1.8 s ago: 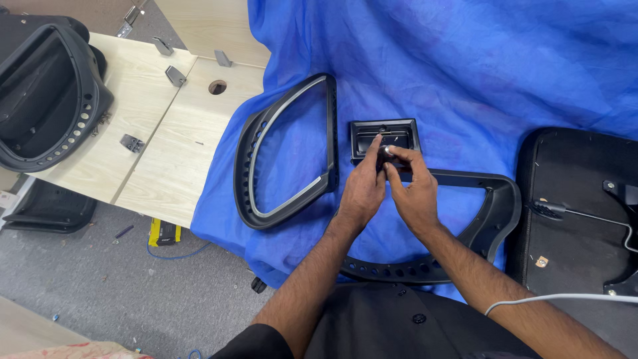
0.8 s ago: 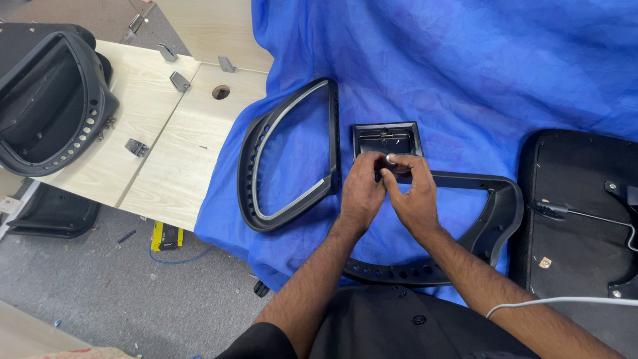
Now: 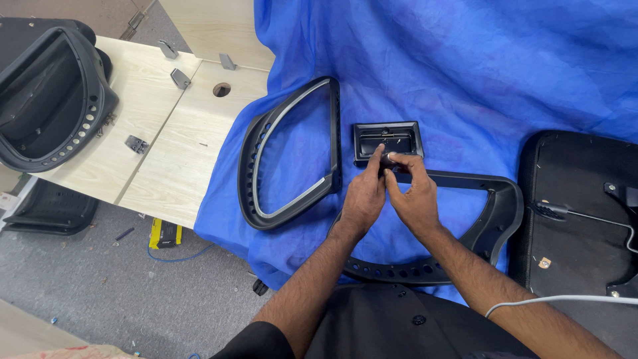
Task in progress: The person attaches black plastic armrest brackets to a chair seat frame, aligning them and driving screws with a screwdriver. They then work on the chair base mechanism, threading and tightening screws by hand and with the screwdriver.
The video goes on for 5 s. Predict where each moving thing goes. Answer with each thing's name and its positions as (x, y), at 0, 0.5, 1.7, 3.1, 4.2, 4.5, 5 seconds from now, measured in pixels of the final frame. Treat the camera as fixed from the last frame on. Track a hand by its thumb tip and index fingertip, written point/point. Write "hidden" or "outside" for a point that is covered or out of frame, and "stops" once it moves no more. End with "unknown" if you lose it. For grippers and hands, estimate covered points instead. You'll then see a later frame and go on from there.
left hand: (384, 178)/(378, 148) (383, 180)/(375, 144) (383, 178)/(381, 148) (361, 202)/(350, 185) (359, 216)/(351, 191) stops

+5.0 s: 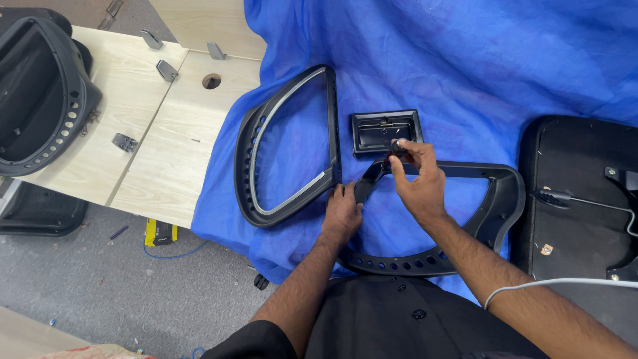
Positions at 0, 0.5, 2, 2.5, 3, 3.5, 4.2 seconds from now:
red and black screwdriver: (392, 156) (393, 154) (395, 153) (395, 154) (395, 155) (401, 159) (404, 161)
left hand: (361, 207)/(352, 182) (361, 207)/(352, 182) (361, 206)/(353, 181) (349, 195)/(354, 187) stops

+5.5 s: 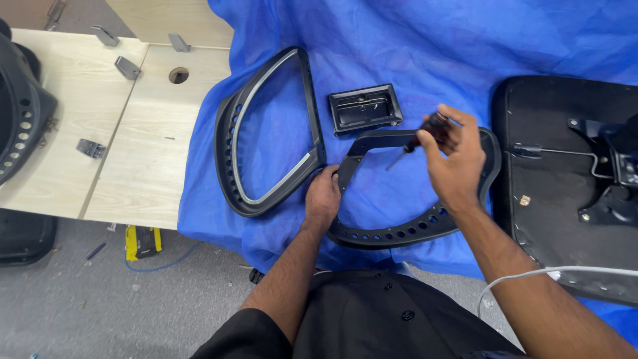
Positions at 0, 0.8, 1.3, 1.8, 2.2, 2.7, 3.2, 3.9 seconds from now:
red and black screwdriver: (419, 139) (424, 202) (416, 204) (413, 204) (410, 197) (374, 201) (360, 193) (352, 187)
left hand: (336, 173)/(336, 165) (386, 227)/(385, 230) (387, 225)/(387, 224) (384, 226)/(389, 225) (337, 200)/(343, 192) (328, 207)/(330, 217) stops
right hand: (422, 134)/(442, 110) (429, 201)/(444, 177) (421, 208)/(428, 181) (414, 204)/(426, 179) (415, 201)/(428, 177) (379, 206)/(389, 181) (359, 194)/(371, 166) (348, 190)/(357, 166)

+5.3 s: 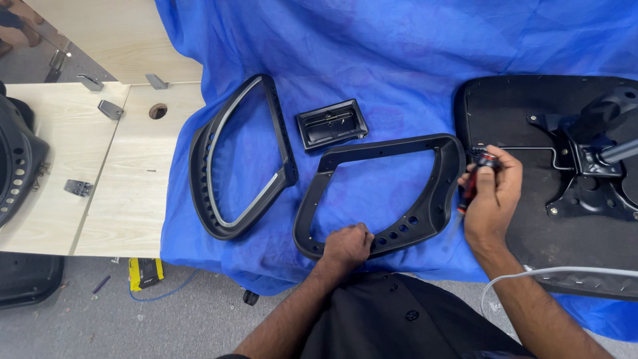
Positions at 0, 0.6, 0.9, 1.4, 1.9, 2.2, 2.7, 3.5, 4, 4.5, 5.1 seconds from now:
red and black screwdriver: (471, 189) (473, 180) (457, 163) (416, 123) (400, 119) (396, 117) (395, 116) (407, 109) (411, 135) (413, 145) (429, 170)
black plastic armrest frame: (380, 195) (374, 192) (371, 192) (367, 196) stops
small metal screw: hidden hidden hidden hidden hidden hidden hidden (343, 126) (350, 146) (352, 156) (373, 155)
left hand: (371, 234)/(363, 236) (356, 221)/(346, 228) (354, 226)/(347, 228) (346, 145)/(344, 144) (333, 125)/(334, 122) (338, 126)/(333, 124) (336, 125)/(332, 124) (335, 129)/(340, 129) (343, 146)/(349, 147) (347, 157)/(353, 162) (369, 154)/(372, 156)
right hand: (484, 163)/(487, 149) (457, 171)/(451, 172) (465, 125)/(460, 136) (423, 112)/(428, 111) (390, 115)/(392, 108) (391, 110)/(395, 106) (390, 109)/(393, 104) (434, 94)/(435, 91) (440, 120)/(438, 117) (439, 132)/(439, 117) (461, 166)/(453, 173)

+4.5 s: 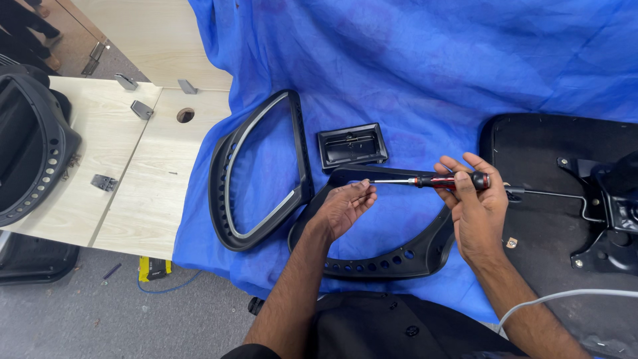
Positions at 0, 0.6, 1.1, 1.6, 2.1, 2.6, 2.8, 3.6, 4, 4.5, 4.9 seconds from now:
red and black screwdriver: (435, 182) (448, 207) (477, 224) (519, 214) (525, 215) (505, 224) (506, 228) (497, 231) (501, 229) (496, 229) (493, 231)
black plastic armrest frame: (376, 221) (376, 221) (376, 221) (376, 221) (380, 224) (378, 234) (380, 233) (377, 239) (382, 234) stops
small metal screw: (370, 182) (392, 182) (419, 194) (460, 189) (465, 195) (456, 229) (458, 234) (439, 248) (444, 244) stops
left hand: (365, 182)/(370, 187) (387, 182)/(391, 183) (434, 201)/(439, 207) (418, 211)/(419, 215) (406, 249)/(392, 257) (396, 264)/(382, 262) (396, 261)/(387, 253) (430, 248)/(414, 247) (432, 244)/(436, 243) stops
right hand: (463, 173)/(465, 156) (482, 208)/(473, 214) (505, 231)/(508, 227) (523, 225)/(543, 212) (529, 224)/(550, 209) (505, 228)/(522, 212) (503, 232)/(519, 216) (501, 235)/(510, 215) (504, 235)/(511, 216) (500, 235)/(506, 214) (497, 238)/(502, 216)

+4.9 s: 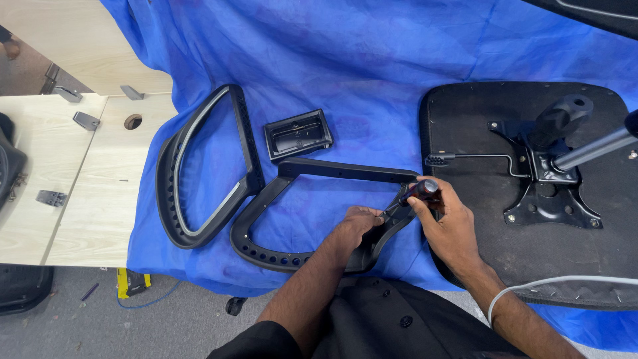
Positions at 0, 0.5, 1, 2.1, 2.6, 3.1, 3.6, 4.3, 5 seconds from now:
red and black screwdriver: (411, 196) (412, 196) (410, 193) (401, 195) (398, 191) (402, 192) (405, 192) (406, 192) (400, 191)
right hand: (413, 202)/(419, 181) (409, 201)/(418, 183) (410, 196)/(426, 168) (405, 194)/(417, 173) (405, 191)/(412, 172) (401, 196)/(413, 178) (403, 197)/(417, 177) (403, 195)/(414, 178) (400, 198)/(409, 181)

